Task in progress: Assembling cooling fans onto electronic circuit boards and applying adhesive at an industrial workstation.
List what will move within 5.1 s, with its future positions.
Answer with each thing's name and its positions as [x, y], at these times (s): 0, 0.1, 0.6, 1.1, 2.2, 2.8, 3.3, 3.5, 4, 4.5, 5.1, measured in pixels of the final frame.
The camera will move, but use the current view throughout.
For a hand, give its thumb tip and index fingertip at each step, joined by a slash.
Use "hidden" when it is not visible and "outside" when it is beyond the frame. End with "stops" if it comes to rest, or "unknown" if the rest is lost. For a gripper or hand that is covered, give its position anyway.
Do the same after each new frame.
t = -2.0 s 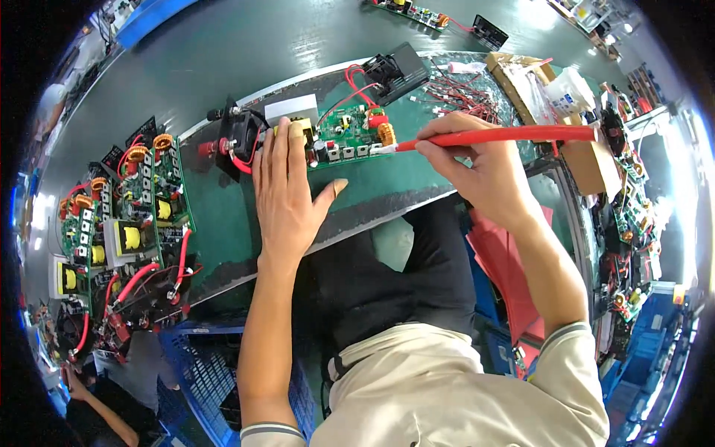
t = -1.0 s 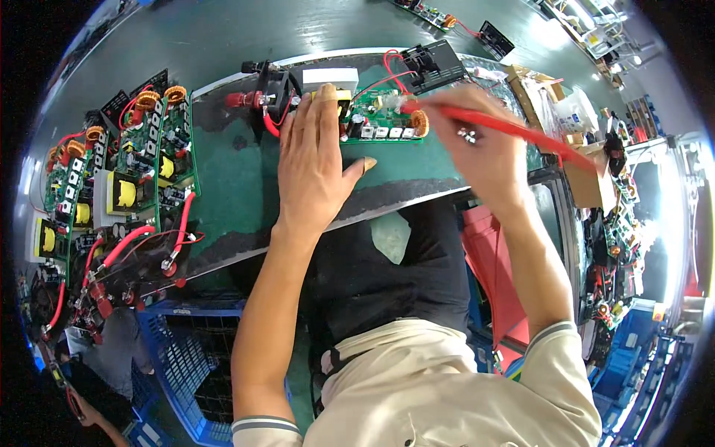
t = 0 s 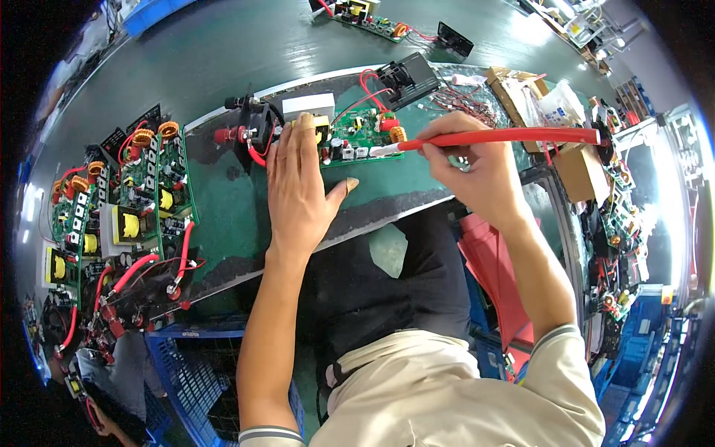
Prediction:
red-handled paste brush: [492, 135] [482, 135] [587, 138] [521, 141] [531, 126] stops
green circuit board with fan and end panels: [346, 134] [343, 134] [346, 129] [322, 113] [125, 73] stops
green circuit board with fan and end panels: [371, 19] [371, 19] [371, 19] [371, 19] [280, 45] outside [331, 149] [327, 155] [333, 159] [324, 162] [320, 162]
left hand: [348, 181]/[309, 116] [347, 182]/[308, 116] [281, 152]/[227, 118] [237, 87]/[212, 34] [243, 15]/[232, 10] unknown
right hand: [430, 148]/[425, 133] [419, 151]/[413, 136] [541, 107]/[543, 93] [532, 129]/[528, 111] [396, 194]/[398, 164] [477, 198]/[474, 180] [459, 190]/[453, 174] [417, 140]/[409, 125] [307, 50]/[315, 51] [325, 85]/[317, 87] [330, 90]/[315, 91]

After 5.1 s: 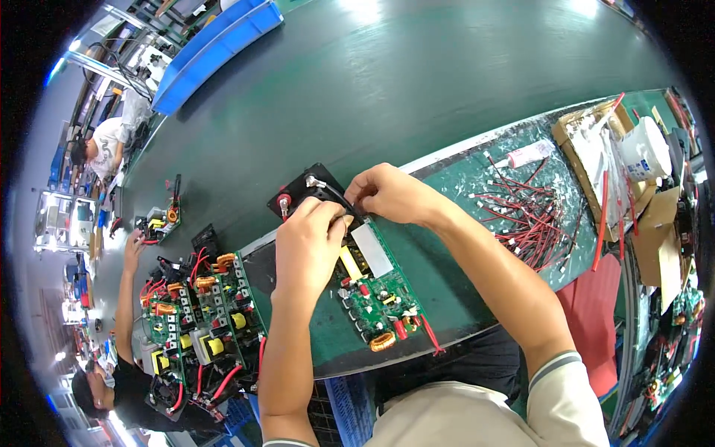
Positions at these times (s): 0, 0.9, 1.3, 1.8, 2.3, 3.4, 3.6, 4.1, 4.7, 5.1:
left hand: [342, 222]/[340, 211] [313, 218]/[301, 180] [320, 237]/[303, 172] [328, 228]/[304, 189] [309, 239]/[315, 215] [320, 215]/[331, 170] [331, 220]/[352, 182] [363, 257]/[350, 197] [363, 257]/[359, 208] [356, 252]/[355, 202]
right hand: [365, 205]/[351, 206] [367, 209]/[355, 208] [368, 212]/[355, 211] [373, 210]/[358, 213] [377, 208]/[360, 211] [370, 210]/[367, 209] [369, 212]/[366, 211] stops

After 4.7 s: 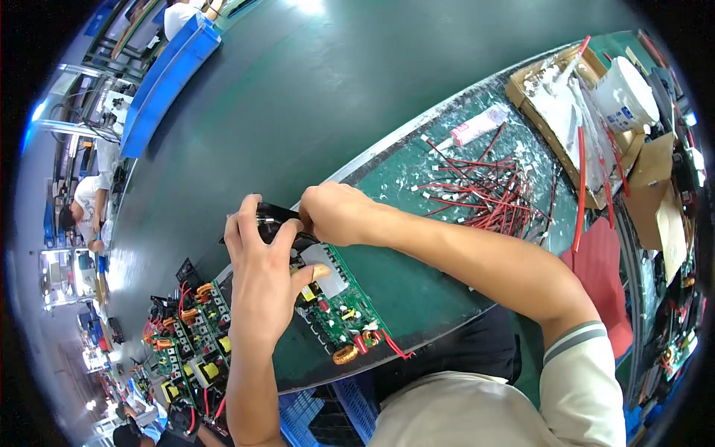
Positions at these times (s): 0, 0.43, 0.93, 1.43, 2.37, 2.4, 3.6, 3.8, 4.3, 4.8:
left hand: [314, 273]/[298, 226] [308, 268]/[294, 220] [304, 263]/[293, 219] [297, 254]/[289, 215] [300, 254]/[287, 213] [300, 254]/[287, 213] [303, 258]/[293, 212] [302, 260]/[294, 216] [303, 257]/[291, 214] [307, 257]/[293, 202]
right hand: [318, 230]/[318, 224] [317, 223]/[314, 220] [321, 220]/[317, 218] [314, 213]/[313, 209] [311, 219]/[310, 209] [309, 219]/[310, 208] [310, 220]/[304, 213] [309, 227]/[302, 215] [317, 221]/[314, 216] [314, 208]/[313, 202]

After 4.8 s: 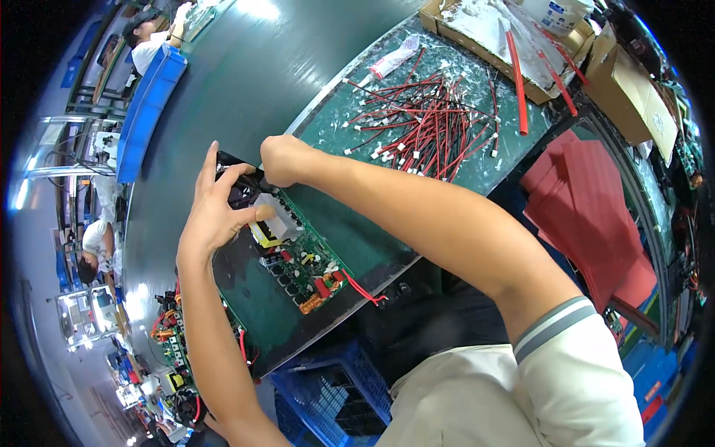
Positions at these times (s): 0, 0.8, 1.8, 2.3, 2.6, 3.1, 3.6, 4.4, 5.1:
green circuit board with fan and end panels: [288, 241] [291, 244] [298, 241] [302, 235] [302, 241] [301, 244] [296, 246] [295, 246] [287, 241]
white and pink adhesive tube: [393, 59] [393, 59] [393, 59] [399, 61] [392, 38] [352, 120] [351, 129] [346, 128] [305, 171]
left hand: [266, 215]/[248, 170] [265, 215]/[247, 170] [277, 211]/[247, 166] [262, 195]/[247, 185] [263, 199]/[250, 191] [266, 200]/[258, 188] [265, 204]/[259, 193] [267, 206]/[260, 193] [280, 222]/[266, 218]
right hand: [272, 174]/[272, 171] [273, 179]/[277, 175] [367, 106]/[335, 81] [403, 43]/[423, 44] [383, 16]/[394, 25] [375, 77]/[347, 96] [374, 87]/[346, 109] [367, 95]/[342, 106] [306, 151]/[304, 158]

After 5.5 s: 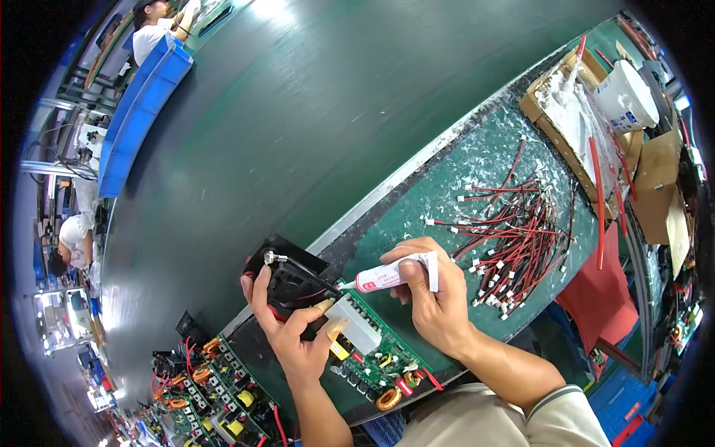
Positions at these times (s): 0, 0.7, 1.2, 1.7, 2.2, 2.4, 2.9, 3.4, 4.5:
green circuit board with fan and end panels: [364, 343] [366, 348] [360, 336] [354, 320] [355, 353] [354, 368] stops
white and pink adhesive tube: [391, 275] [391, 277] [491, 163] stops
red and black wire with white connectors: hidden hidden hidden hidden hidden [461, 214] [543, 157] [589, 123] [358, 372]
left hand: [342, 317]/[321, 309] [340, 316]/[323, 309] [283, 282]/[238, 266] [257, 280]/[229, 259] [293, 386]/[252, 379] [349, 411]/[314, 406] [456, 418]/[457, 396] [457, 408]/[459, 390] [338, 393]/[302, 365]
right hand: [402, 260]/[386, 261] [402, 263]/[388, 260] [532, 182]/[556, 158] [466, 373]/[455, 358] [412, 235]/[389, 216] [479, 211]/[472, 204] [533, 168]/[527, 154] [587, 133]/[577, 130] [385, 376]/[374, 360]

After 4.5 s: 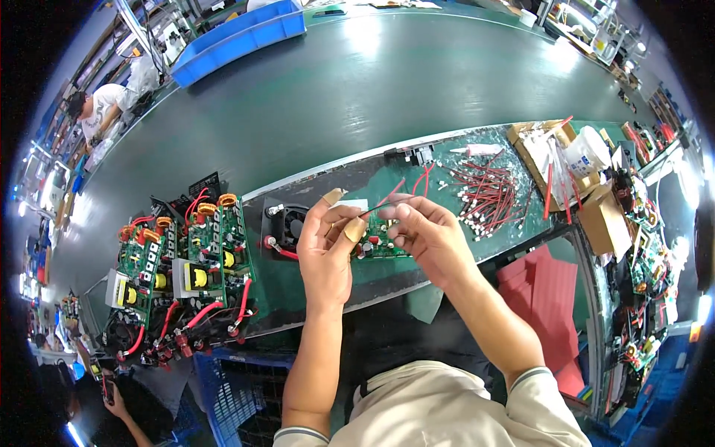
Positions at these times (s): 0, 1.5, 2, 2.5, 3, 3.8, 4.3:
red and black wire with white connectors: [380, 205] [387, 214] [388, 213] [388, 212] [388, 212] [397, 202] [374, 188]
left hand: [356, 221]/[337, 194] [373, 283]/[366, 239] [370, 282]/[366, 239] unknown
right hand: [401, 207]/[391, 205] [376, 227]/[375, 220] [375, 226]/[375, 220] [374, 226]/[373, 220] [376, 226]/[375, 220] [412, 199]/[408, 204] [396, 166]/[396, 145]

